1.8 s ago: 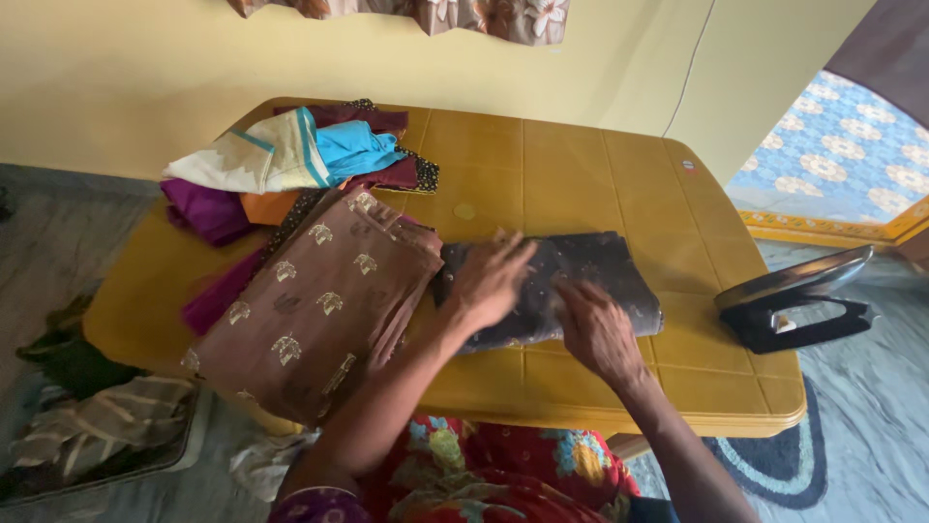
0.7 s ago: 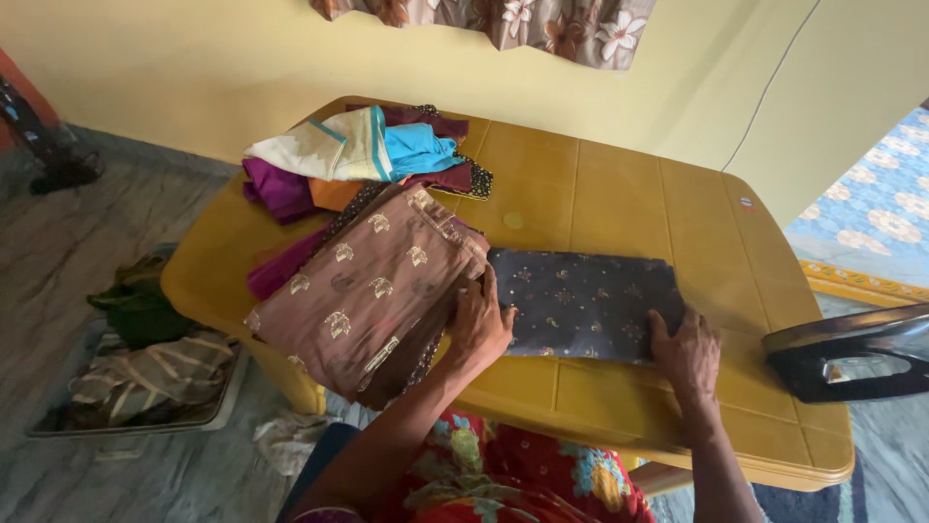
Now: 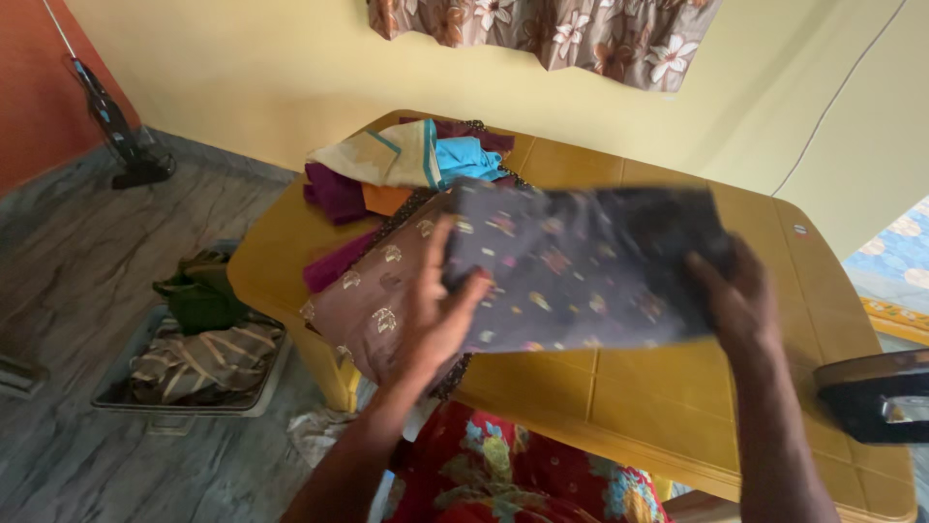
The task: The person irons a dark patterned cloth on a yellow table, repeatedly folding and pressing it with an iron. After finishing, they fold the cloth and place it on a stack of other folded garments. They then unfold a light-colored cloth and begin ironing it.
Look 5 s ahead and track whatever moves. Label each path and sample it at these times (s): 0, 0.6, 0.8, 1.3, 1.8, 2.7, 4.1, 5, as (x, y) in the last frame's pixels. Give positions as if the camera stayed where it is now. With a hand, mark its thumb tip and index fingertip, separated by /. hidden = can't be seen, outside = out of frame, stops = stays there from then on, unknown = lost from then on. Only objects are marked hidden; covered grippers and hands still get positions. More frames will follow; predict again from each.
dark grey patterned folded cloth: (584, 267) (420, 275) (416, 272) (389, 262) (423, 258) stops
stack of folded cloths with brown printed sari: (377, 298) (377, 298) (427, 356) (407, 349) (470, 309) stops
cream blouse with teal trim: (382, 155) (382, 155) (382, 155) (382, 155) (398, 139) (546, 115) (665, 311) (633, 277)
left hand: (484, 276)/(450, 216) (350, 317)/(302, 296) (356, 315)/(311, 296) (347, 310)/(269, 285) (404, 182)/(400, 145) (512, 125)/(523, 102) (599, 289)/(592, 268) (557, 256)/(552, 247)
right hand: (694, 263)/(704, 242) (503, 261)/(523, 259) (458, 283)/(491, 268) (423, 289)/(493, 258) (511, 300)/(513, 296) (515, 310)/(515, 303) (689, 284)/(704, 269) (693, 332)/(713, 312)

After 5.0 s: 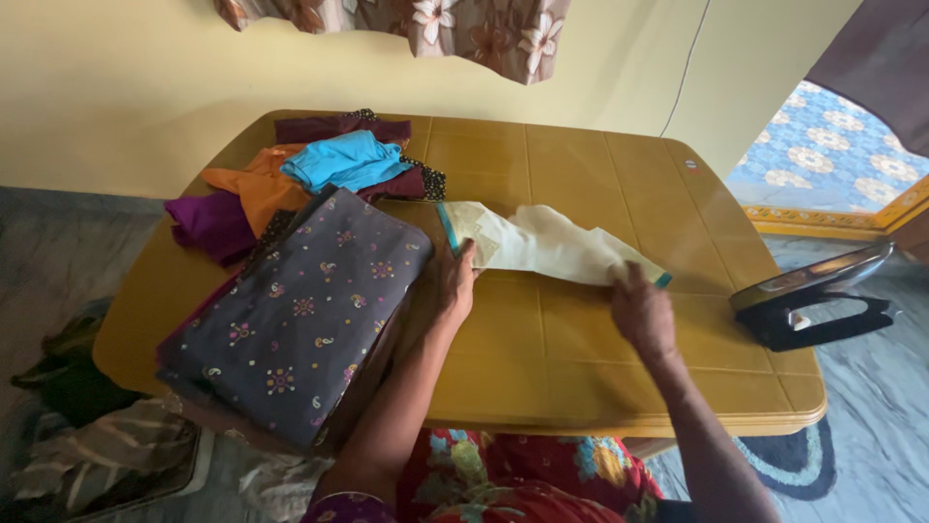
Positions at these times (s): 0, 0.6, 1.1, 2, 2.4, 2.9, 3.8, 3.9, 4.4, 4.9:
cream blouse with teal trim: (549, 247) (512, 271) (510, 282) (587, 246) (589, 244) (611, 271) stops
black electric iron: (811, 299) (811, 299) (811, 299) (811, 299) (811, 299) (811, 299) (753, 239) (702, 240) (537, 280) (549, 280)
left hand: (470, 244)/(463, 234) (438, 226)/(447, 215) (433, 222)/(443, 208) (518, 300)/(517, 296) (531, 306)/(534, 281) (520, 308)/(523, 295) (531, 328)/(527, 314) (528, 327)/(527, 315) (516, 317)/(518, 316) (523, 324)/(518, 316)
right hand: (615, 286)/(628, 261) (620, 281)/(603, 272) (570, 290)/(582, 274) (572, 268)/(587, 241) (577, 264)/(594, 236) (647, 299)/(669, 268) (771, 254)/(800, 259) (714, 261)/(720, 244) (542, 261)/(556, 246) (567, 264)/(556, 235)

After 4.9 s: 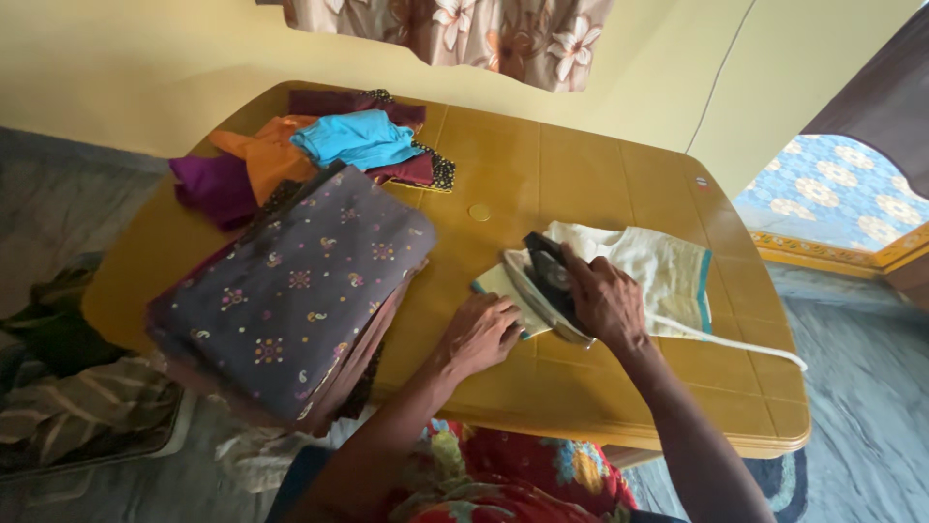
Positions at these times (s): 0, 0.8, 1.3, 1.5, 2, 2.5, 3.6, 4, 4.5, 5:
black electric iron: (552, 288) (564, 288) (648, 283) (652, 279) (551, 288) (679, 281) (675, 288) (698, 312) (683, 272) (729, 328)
left hand: (519, 329)/(515, 320) (520, 328)/(515, 325) (519, 328)/(512, 326) (517, 329)/(515, 319) (518, 326)/(509, 322) (516, 323)/(506, 324) (533, 324)/(525, 306) (552, 359)/(558, 324) (553, 349)/(559, 321) (542, 358)/(546, 330)
right hand: (572, 274)/(565, 243) (584, 277)/(582, 248) (670, 271)/(673, 245) (672, 264)/(678, 239) (571, 274)/(566, 244) (702, 268)/(702, 241) (695, 278)/(702, 246) (719, 311)/(732, 279) (706, 268)/(714, 239) (750, 322)/(760, 288)

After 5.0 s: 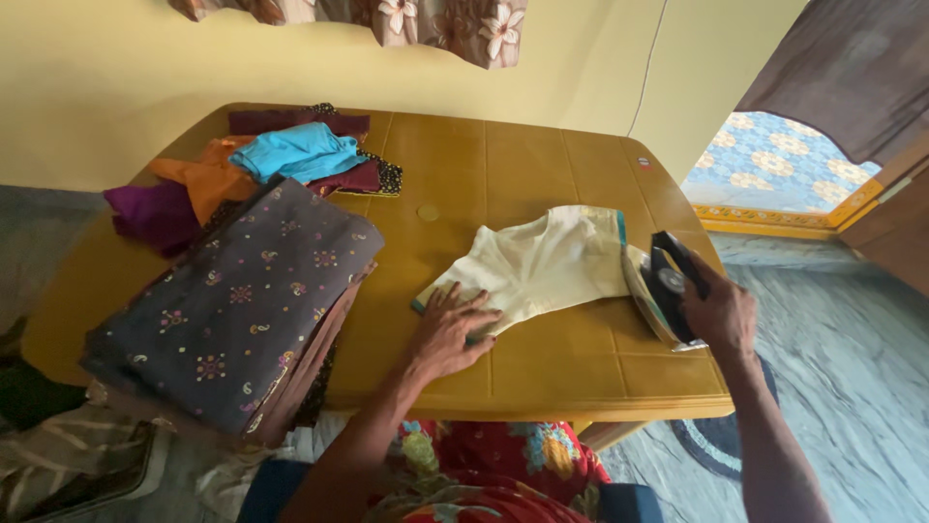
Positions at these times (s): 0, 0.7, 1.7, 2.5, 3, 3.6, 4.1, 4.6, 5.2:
black electric iron: (665, 291) (537, 242) (495, 265) (555, 254) (547, 239) (601, 260) (581, 227) (638, 287) (593, 228)
left hand: (495, 341)/(498, 315) (497, 337)/(495, 314) (478, 317)/(467, 319) (479, 325)/(478, 309) (477, 325)/(478, 318) (501, 326)/(500, 295) (501, 326)/(508, 302) (505, 341)/(510, 313) (511, 336)/(515, 306)
right hand: (683, 283)/(688, 250) (553, 233)/(553, 203) (516, 255)/(508, 222) (573, 246)/(573, 217) (562, 231)/(561, 201) (624, 254)/(630, 225) (599, 218)/(600, 192) (660, 281)/(661, 248) (612, 220)/(618, 194)

